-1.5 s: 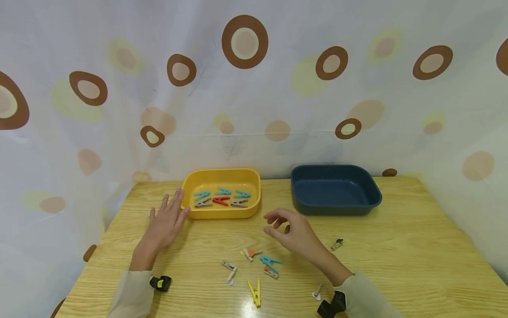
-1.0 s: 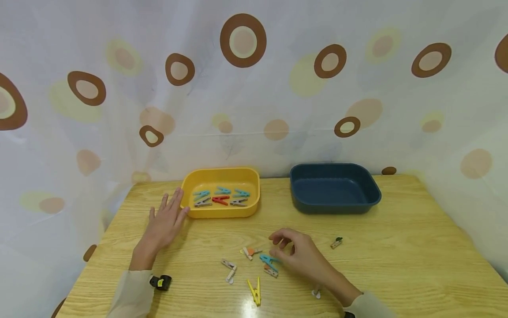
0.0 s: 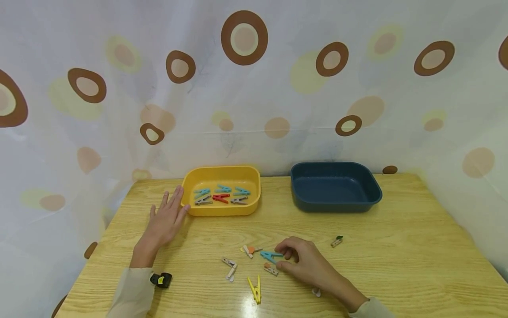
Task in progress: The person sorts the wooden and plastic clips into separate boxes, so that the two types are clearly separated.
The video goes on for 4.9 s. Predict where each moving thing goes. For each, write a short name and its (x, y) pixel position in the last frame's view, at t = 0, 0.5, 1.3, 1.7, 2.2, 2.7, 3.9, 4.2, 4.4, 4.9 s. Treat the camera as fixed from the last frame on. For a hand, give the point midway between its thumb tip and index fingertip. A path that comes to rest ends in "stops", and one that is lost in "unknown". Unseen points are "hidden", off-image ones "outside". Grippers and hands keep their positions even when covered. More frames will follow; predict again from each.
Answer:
light blue plastic clip: (270, 256) (271, 256) (268, 235) (264, 223) (256, 204) (250, 194) (245, 178) stops
right hand: (279, 254) (281, 254) (281, 233) (278, 220) (269, 203) (263, 193) (255, 177) stops

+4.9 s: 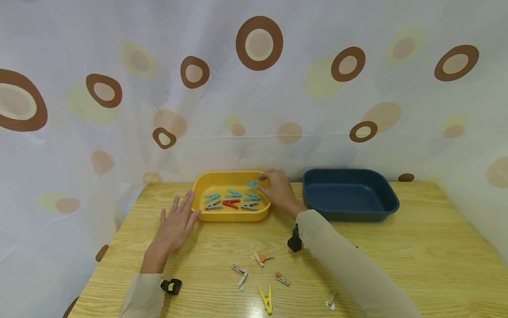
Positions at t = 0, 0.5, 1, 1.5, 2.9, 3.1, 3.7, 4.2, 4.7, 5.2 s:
yellow plastic clip: (268, 300) (268, 300) (268, 300) (268, 300) (268, 300) (268, 300) (265, 296) (266, 294) (263, 297) (257, 291)
right hand: (263, 182) (264, 181) (269, 185) (273, 205) (277, 274) (277, 284) (270, 289) (275, 293) (272, 293) (269, 286)

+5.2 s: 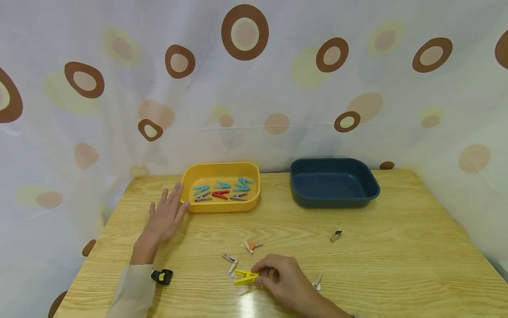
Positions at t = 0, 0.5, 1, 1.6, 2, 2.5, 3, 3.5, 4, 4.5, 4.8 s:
yellow plastic clip: (247, 277) (242, 259) (236, 239) (229, 212) (224, 196) (215, 187) (211, 182) (208, 179) stops
right hand: (258, 273) (255, 255) (249, 236) (242, 212) (236, 197) (228, 186) (223, 181) (219, 178) stops

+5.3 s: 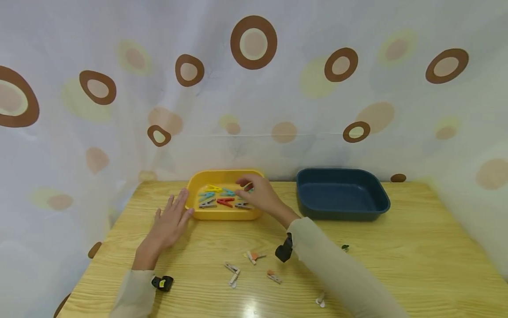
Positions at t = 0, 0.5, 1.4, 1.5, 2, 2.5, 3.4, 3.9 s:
right hand: (242, 186) (264, 196) (310, 204) (318, 203) (347, 195) (358, 195) (378, 199) (379, 200)

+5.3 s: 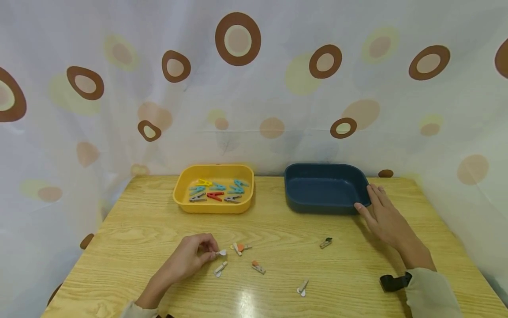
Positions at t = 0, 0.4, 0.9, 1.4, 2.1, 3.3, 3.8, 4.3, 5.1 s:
wooden clip with white heart: (220, 254) (224, 243) (240, 227) (255, 215) (284, 196) (325, 184) (328, 183) (327, 185) (325, 197)
left hand: (224, 250) (229, 240) (244, 225) (259, 214) (288, 196) (327, 184) (330, 183) stops

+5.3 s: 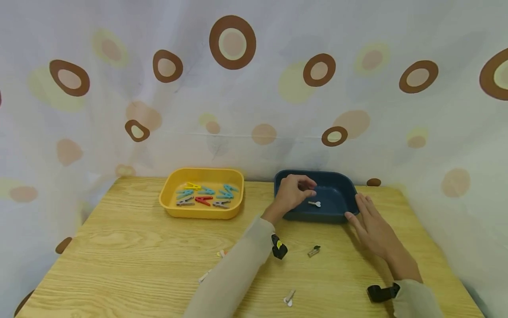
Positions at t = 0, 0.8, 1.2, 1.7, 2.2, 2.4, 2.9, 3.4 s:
left hand: (320, 189) (323, 212) (320, 229) (317, 241) (317, 248) (316, 250) (318, 250) (316, 241)

